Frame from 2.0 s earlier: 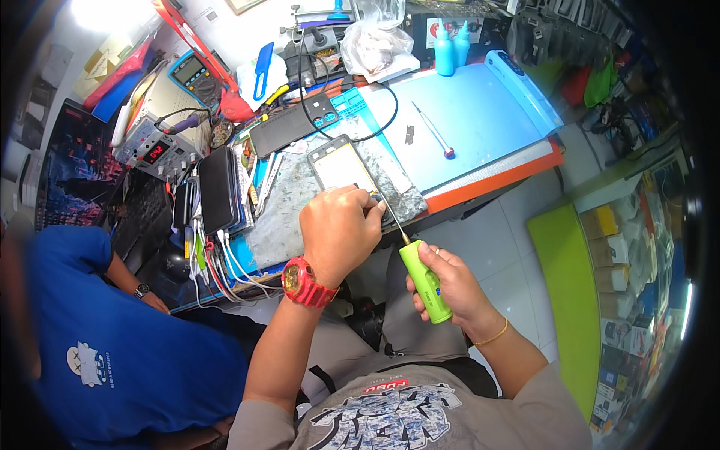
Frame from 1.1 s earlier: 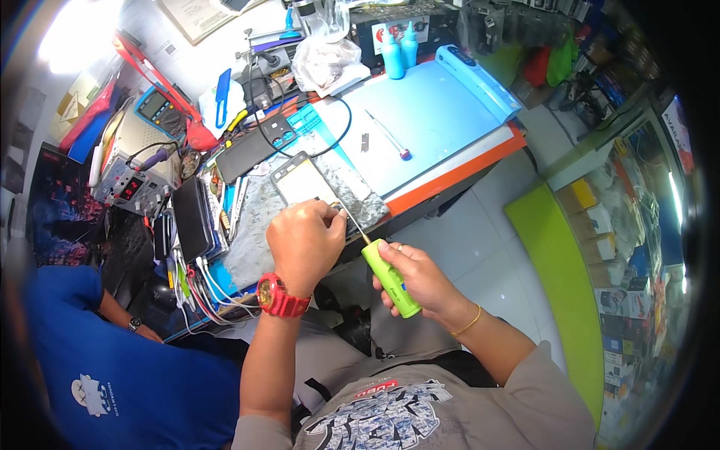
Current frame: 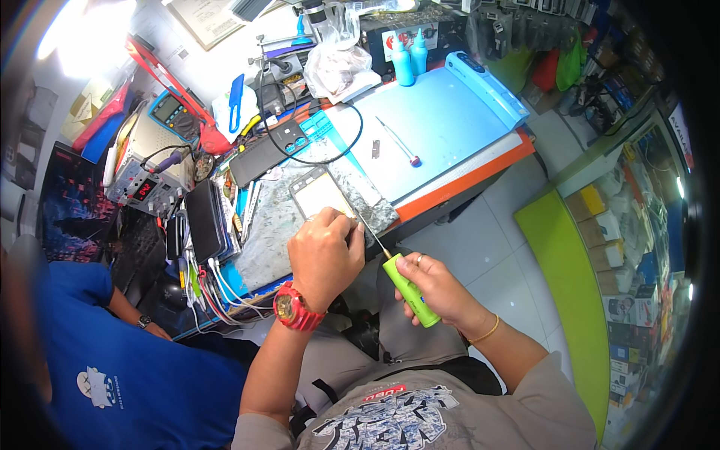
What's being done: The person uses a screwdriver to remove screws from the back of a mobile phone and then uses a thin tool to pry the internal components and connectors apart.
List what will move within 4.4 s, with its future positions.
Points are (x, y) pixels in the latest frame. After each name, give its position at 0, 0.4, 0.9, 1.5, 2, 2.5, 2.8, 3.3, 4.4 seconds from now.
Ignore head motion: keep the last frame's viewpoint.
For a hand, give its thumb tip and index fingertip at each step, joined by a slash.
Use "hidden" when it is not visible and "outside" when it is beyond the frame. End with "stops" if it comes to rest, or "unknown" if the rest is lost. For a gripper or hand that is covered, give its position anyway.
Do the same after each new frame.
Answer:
left hand: (358, 227)/(351, 232) (351, 217)/(343, 224) (351, 218)/(343, 224) (353, 218)/(345, 221) (354, 215)/(345, 220) stops
right hand: (400, 257)/(395, 274) (391, 257)/(387, 277) (391, 256)/(386, 277) (403, 266)/(396, 286) (395, 249)/(393, 271) (399, 253)/(395, 276) (397, 246)/(394, 270) (392, 240)/(389, 262) (395, 248)/(392, 271)

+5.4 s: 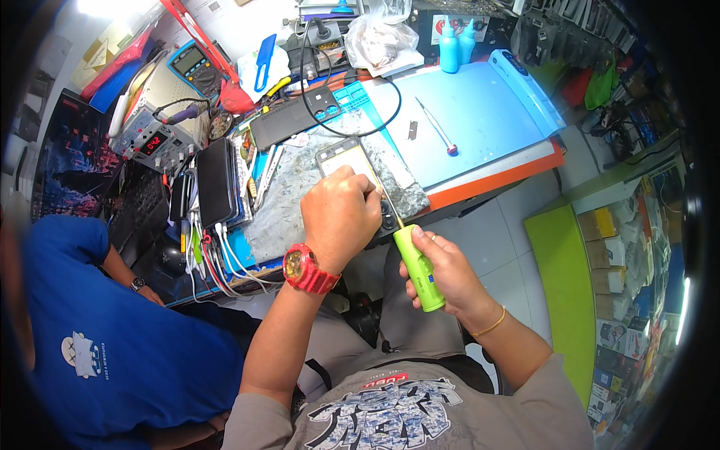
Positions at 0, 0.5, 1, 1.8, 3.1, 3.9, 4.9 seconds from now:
green-handled rotary tool with thin metal rod: (417, 265) (432, 275) (446, 283) (444, 303) (457, 315) (416, 310) (420, 312)
opened phone with exposed battery: (356, 183) (356, 184) (356, 184) (337, 198) (380, 165) (373, 172) (375, 173)
left hand: (376, 190)/(366, 197) (377, 191)/(367, 197) (410, 216)/(375, 205) (308, 240)/(321, 221) (383, 204)/(431, 192) (373, 234)/(363, 204) (372, 237)/(364, 209)

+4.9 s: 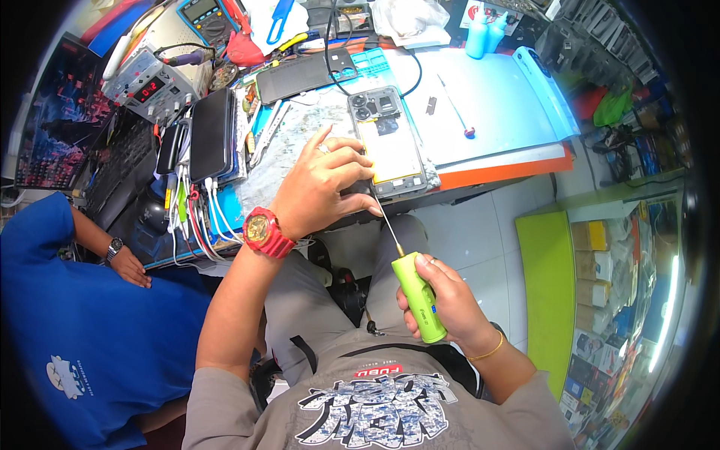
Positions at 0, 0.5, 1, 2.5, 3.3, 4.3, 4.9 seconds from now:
green-handled rotary tool with thin metal rod: (417, 295) (408, 295) (403, 294) (394, 296) (402, 290) hidden (400, 282)
left hand: (374, 210)/(370, 179) (371, 206)/(371, 176) (369, 206)/(374, 174) (369, 205)/(369, 170) (370, 207)/(365, 170) (371, 203)/(363, 169) (372, 202)/(373, 145)
right hand: (419, 257)/(405, 276) (414, 258)/(395, 275) (411, 256)/(390, 273) (402, 258)/(384, 277) (410, 251)/(391, 271) unknown

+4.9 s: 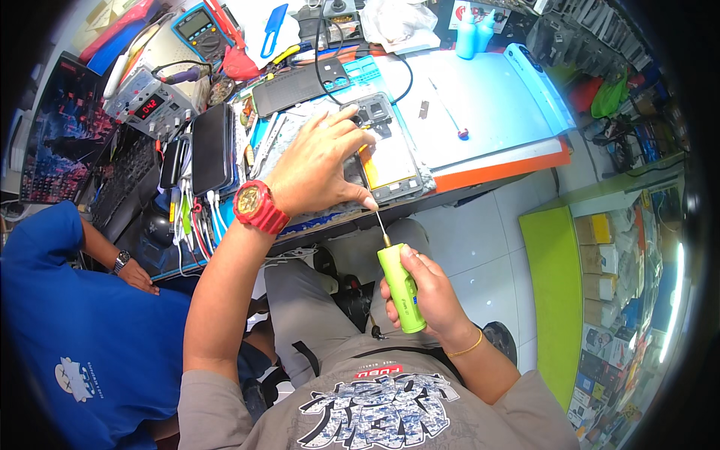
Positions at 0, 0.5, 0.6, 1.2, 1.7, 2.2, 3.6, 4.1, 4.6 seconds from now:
right hand: (405, 247)/(390, 267) (404, 244)/(389, 266) (404, 244)/(389, 266) (403, 244)/(387, 265) (405, 248)/(388, 270) (404, 239)/(385, 262) (399, 234)/(384, 256) stops

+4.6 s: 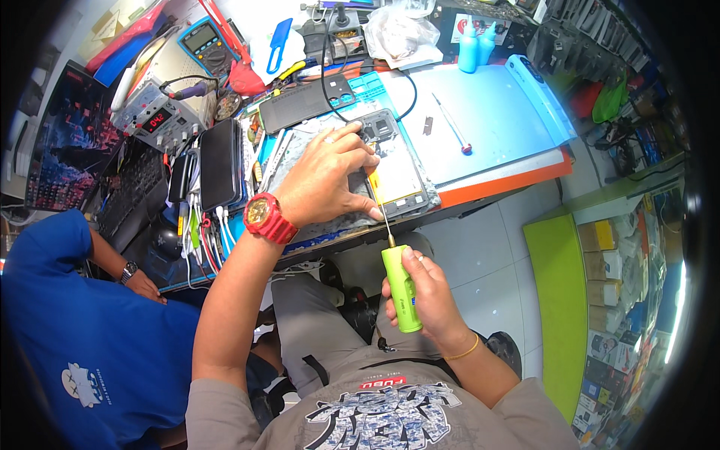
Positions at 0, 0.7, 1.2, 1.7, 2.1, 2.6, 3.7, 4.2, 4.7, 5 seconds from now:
green-handled rotary tool with thin metal rod: (401, 287) (401, 288) (400, 282) (399, 280) (398, 278) (397, 276) (404, 279) (371, 316) (368, 341) (444, 309)
left hand: (375, 218)/(372, 166) (374, 218)/(372, 166) (374, 214)/(371, 168) (373, 212)/(371, 166) (371, 211)/(370, 167) (371, 209)/(370, 166) (363, 189)/(363, 158) (328, 211)/(346, 224) (249, 212)/(271, 228) (354, 287)/(359, 285)

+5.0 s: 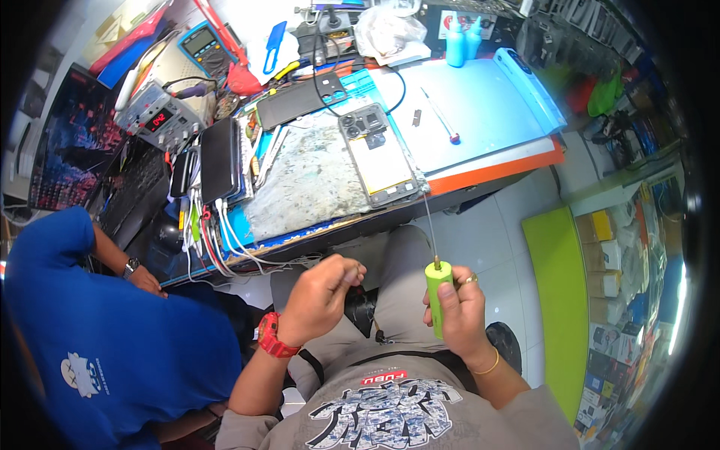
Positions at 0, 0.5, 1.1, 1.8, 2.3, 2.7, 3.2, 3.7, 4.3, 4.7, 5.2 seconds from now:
green-handled rotary tool with thin metal rod: (439, 295) (425, 282) (402, 265) (403, 265) (400, 260) (403, 264) (399, 257) (396, 256) (466, 255) (448, 253) (433, 214)
opened phone with exposed battery: (378, 154) (378, 154) (379, 152) (381, 151) (381, 152) (382, 152) (382, 151) (380, 152) (380, 154) (361, 159) (361, 160)
left hand: (350, 273)/(354, 272) (354, 293)/(351, 294) (365, 193)/(356, 155) (366, 198)/(355, 146) (368, 195)/(355, 149) (366, 195)/(357, 146) (367, 195)/(355, 149) (367, 195)/(353, 148) (394, 211)/(379, 179) (354, 215)/(347, 189) (359, 215)/(345, 190)
right hand: (440, 284)/(431, 276) (432, 245)/(415, 264) (403, 224)/(389, 249) (402, 224)/(389, 247) (402, 221)/(389, 245) (402, 224)/(391, 248) (399, 218)/(387, 242) (398, 217)/(386, 240) (456, 260)/(465, 252) (440, 264)/(451, 242) (432, 234)/(434, 196)

